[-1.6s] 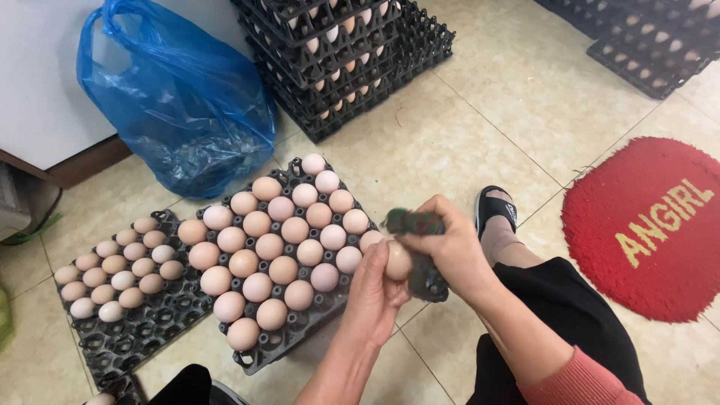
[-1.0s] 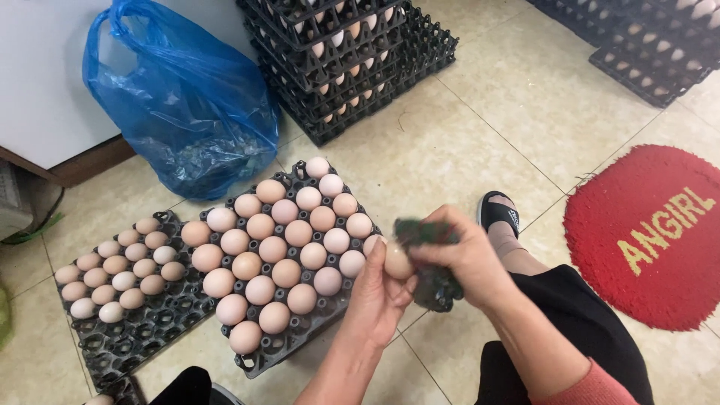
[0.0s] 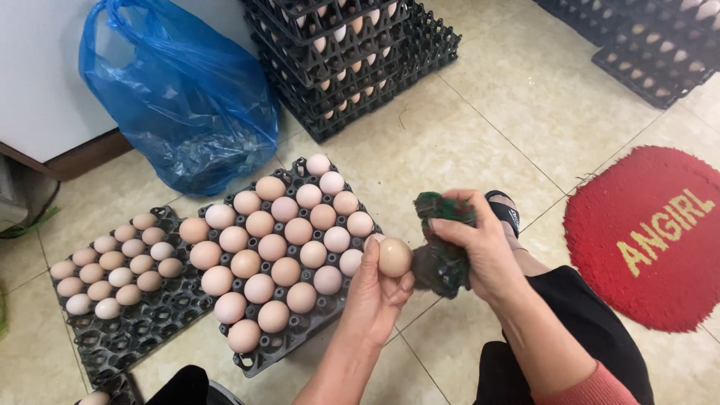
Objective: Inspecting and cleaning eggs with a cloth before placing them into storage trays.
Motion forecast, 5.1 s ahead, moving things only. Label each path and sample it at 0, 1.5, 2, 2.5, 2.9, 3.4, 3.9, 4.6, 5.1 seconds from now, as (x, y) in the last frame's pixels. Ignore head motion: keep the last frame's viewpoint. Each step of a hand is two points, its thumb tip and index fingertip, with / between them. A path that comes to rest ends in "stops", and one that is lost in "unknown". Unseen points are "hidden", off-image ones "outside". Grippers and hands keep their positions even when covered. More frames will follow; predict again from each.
dark green plaid cloth: (442, 247) (414, 253) (421, 253) (415, 254) (446, 246) (414, 242) (461, 233) (483, 229) (493, 217)
light brown egg: (393, 256) (389, 269) (391, 266) (389, 267) (383, 255) (396, 262) (393, 253) (374, 243) (300, 168)
left hand: (373, 241)/(394, 241) (377, 248)/(401, 243) (373, 245)/(399, 247) (375, 243)/(402, 244) (355, 239)/(388, 233) (378, 246)/(401, 243) (369, 241)/(385, 222) (351, 229)/(378, 226) (304, 173)/(292, 160)
right hand: (417, 248)/(418, 225) (406, 262)/(405, 243) (409, 255)/(410, 239) (408, 263)/(408, 246) (457, 220)/(456, 197) (406, 250)/(408, 230) (483, 198)/(473, 177) (513, 190)/(499, 164) (527, 182)/(515, 156)

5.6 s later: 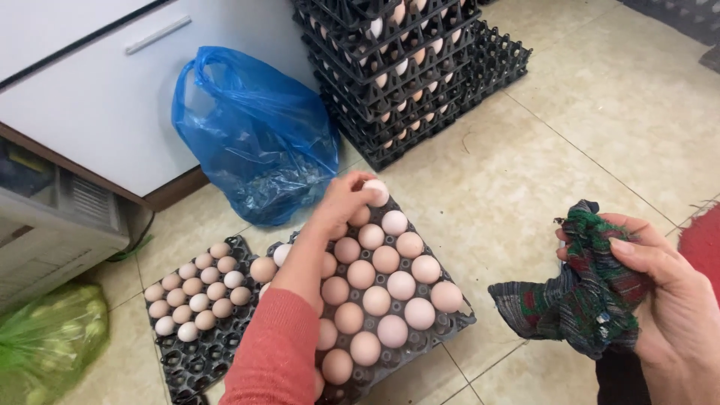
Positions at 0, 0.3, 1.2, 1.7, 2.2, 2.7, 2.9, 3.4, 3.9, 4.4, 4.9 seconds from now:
dark green plaid cloth: (576, 286) (568, 282) (573, 293) (573, 289) (587, 274) (550, 271) (547, 272) (558, 275) (605, 271) (605, 269) (567, 282)
pale pink egg: (394, 223) (394, 223) (394, 223) (394, 223) (396, 229) (398, 283) (404, 287) (369, 260) (396, 219) (388, 220) (388, 220)
left hand: (375, 194)/(376, 180) (350, 176)/(365, 181) (389, 203)/(384, 186) (392, 230)/(389, 213) (393, 251)/(385, 212) (412, 310)/(378, 244) (417, 313)/(384, 251) (363, 242)/(377, 231) (392, 218)/(389, 205) (362, 243)/(362, 227) (359, 243)/(364, 228)
right hand: (621, 252)/(599, 216) (610, 247)/(590, 214) (606, 261)/(590, 226) (605, 260)/(590, 224) (636, 265)/(616, 194) (571, 242)/(539, 226) (571, 243)/(535, 226) (582, 244)/(546, 226) (635, 249)/(593, 225) (637, 244)/(594, 217) (590, 256)/(557, 231)

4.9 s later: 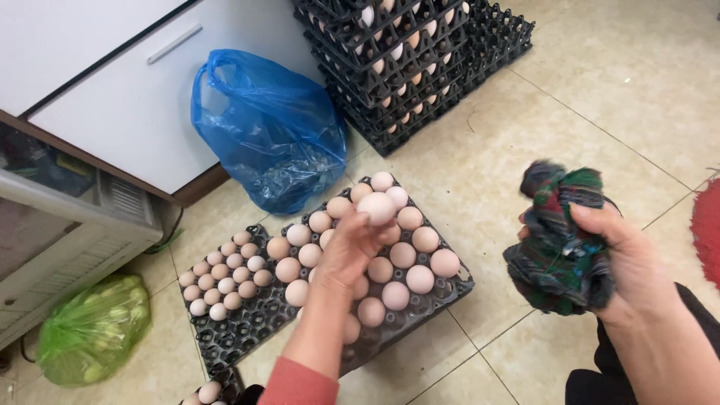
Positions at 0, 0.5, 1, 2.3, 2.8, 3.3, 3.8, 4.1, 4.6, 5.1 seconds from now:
dark green plaid cloth: (560, 241) (541, 243) (540, 247) (546, 250) (496, 260) (502, 263) (507, 258) (509, 254) stops
pale cream-pink egg: (376, 208) (387, 235) (379, 232) (368, 213) stops
mauve-pink egg: (345, 226) (345, 226) hidden (346, 216) (387, 243) (403, 265) (405, 264) (342, 219) (347, 225) (347, 225)
left hand: (362, 217)/(368, 205) (364, 226)/(398, 228) (389, 246)/(362, 204) (345, 226)/(335, 215) (360, 245)/(381, 223) (392, 275)/(398, 238) (419, 289)/(400, 246) (353, 232)/(336, 209) (323, 224)/(318, 206) (329, 248)/(329, 232)
right hand: (581, 213)/(552, 193) (560, 218)/(531, 195) (556, 222)/(528, 196) (563, 226)/(544, 205) (498, 247)/(491, 220) (507, 245)/(486, 212) (517, 241)/(498, 212) (520, 237)/(501, 207) (528, 229)/(511, 205) (522, 230)/(504, 205)

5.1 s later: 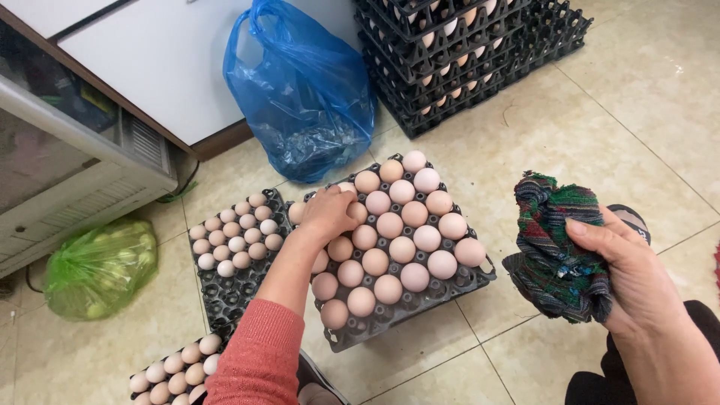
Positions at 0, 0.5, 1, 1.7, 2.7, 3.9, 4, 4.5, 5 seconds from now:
dark green plaid cloth: (557, 250) (547, 248) (541, 252) (548, 251) (531, 248) (481, 250) (467, 224) (468, 233) (562, 265)
pinkish-brown egg: (356, 213) (362, 203) (389, 231) (364, 208) stops
peach egg: (304, 238) (304, 238) (304, 238) (304, 238) (304, 238) hidden hidden hidden (354, 226)
left hand: (351, 223)/(352, 207) (348, 212)/(352, 191) (405, 253)/(382, 203) (352, 210)/(344, 189) (359, 249)/(347, 212) (422, 236)/(441, 219) (428, 216)/(442, 203) (423, 202)/(433, 181) (364, 247)/(360, 213)
right hand: (574, 229)/(555, 201) (566, 227)/(544, 202) (557, 232)/(537, 204) (564, 229)/(545, 201) (539, 233)/(519, 199) (504, 262)/(487, 229) (492, 254)/(484, 233) (481, 256)/(469, 238) (575, 254)/(548, 213)

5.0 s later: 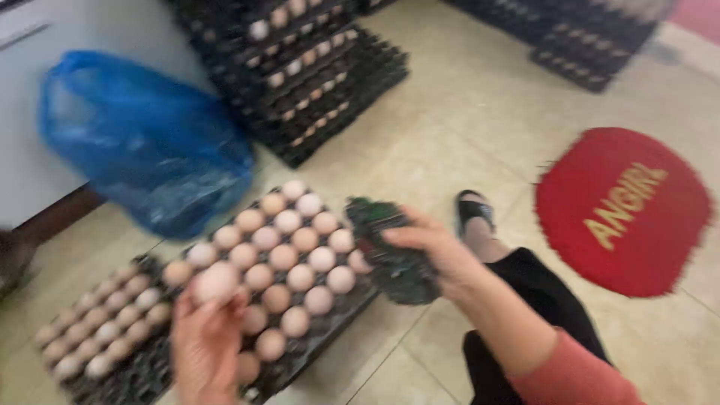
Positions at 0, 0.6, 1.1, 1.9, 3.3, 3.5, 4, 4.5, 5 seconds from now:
dark green plaid cloth: (390, 252) (370, 251) stops
peach egg: (216, 282) (207, 308) (200, 309) (140, 318) stops
left hand: (232, 299)/(221, 267) (249, 317)/(197, 281) (188, 306)/(221, 284) (123, 307)/(164, 303) (159, 345)/(152, 315) (178, 333)/(166, 313) (190, 332)/(160, 315) (219, 314)/(202, 308) (217, 312)/(201, 304)
right hand: (393, 240)/(371, 214) (370, 236)/(352, 214) (366, 233)/(348, 213) (366, 237)/(349, 216) stops

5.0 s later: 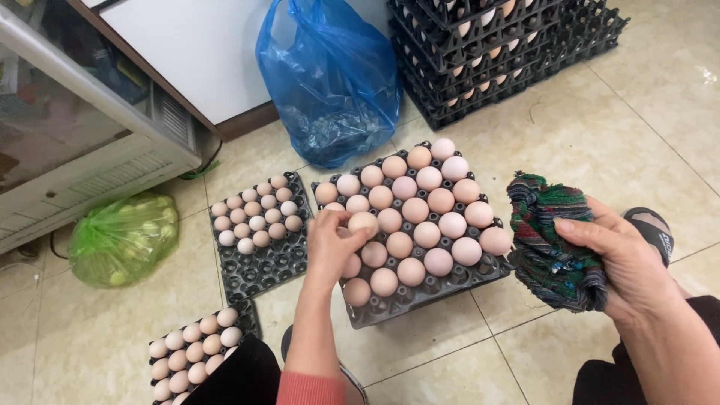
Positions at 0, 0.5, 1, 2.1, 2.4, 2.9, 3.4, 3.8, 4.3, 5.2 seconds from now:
dark green plaid cloth: (556, 243) (531, 251) (484, 273) (490, 284) (509, 279) (504, 269) (501, 275) (498, 280) (485, 287) (498, 281)
tan egg: (362, 224) (432, 248) (453, 275) (456, 277) (473, 279) (470, 277) (463, 277) stops
left hand: (369, 233)/(356, 221) (443, 273)/(425, 227) (470, 297)/(457, 252) (482, 308)/(459, 263) (483, 309)/(467, 258) (479, 303)/(469, 257) (469, 301)/(464, 254) (468, 303)/(463, 254) (465, 302)/(460, 255) (478, 303)/(463, 257)
right hand: (563, 228)/(543, 199) (537, 239)/(521, 203) (473, 271)/(479, 252) (475, 279)/(485, 265) (501, 253)/(496, 235) (495, 250)/(499, 237) (489, 258)/(495, 248) (487, 263)/(494, 255) (471, 279)/(482, 267) (489, 265)/(499, 252)

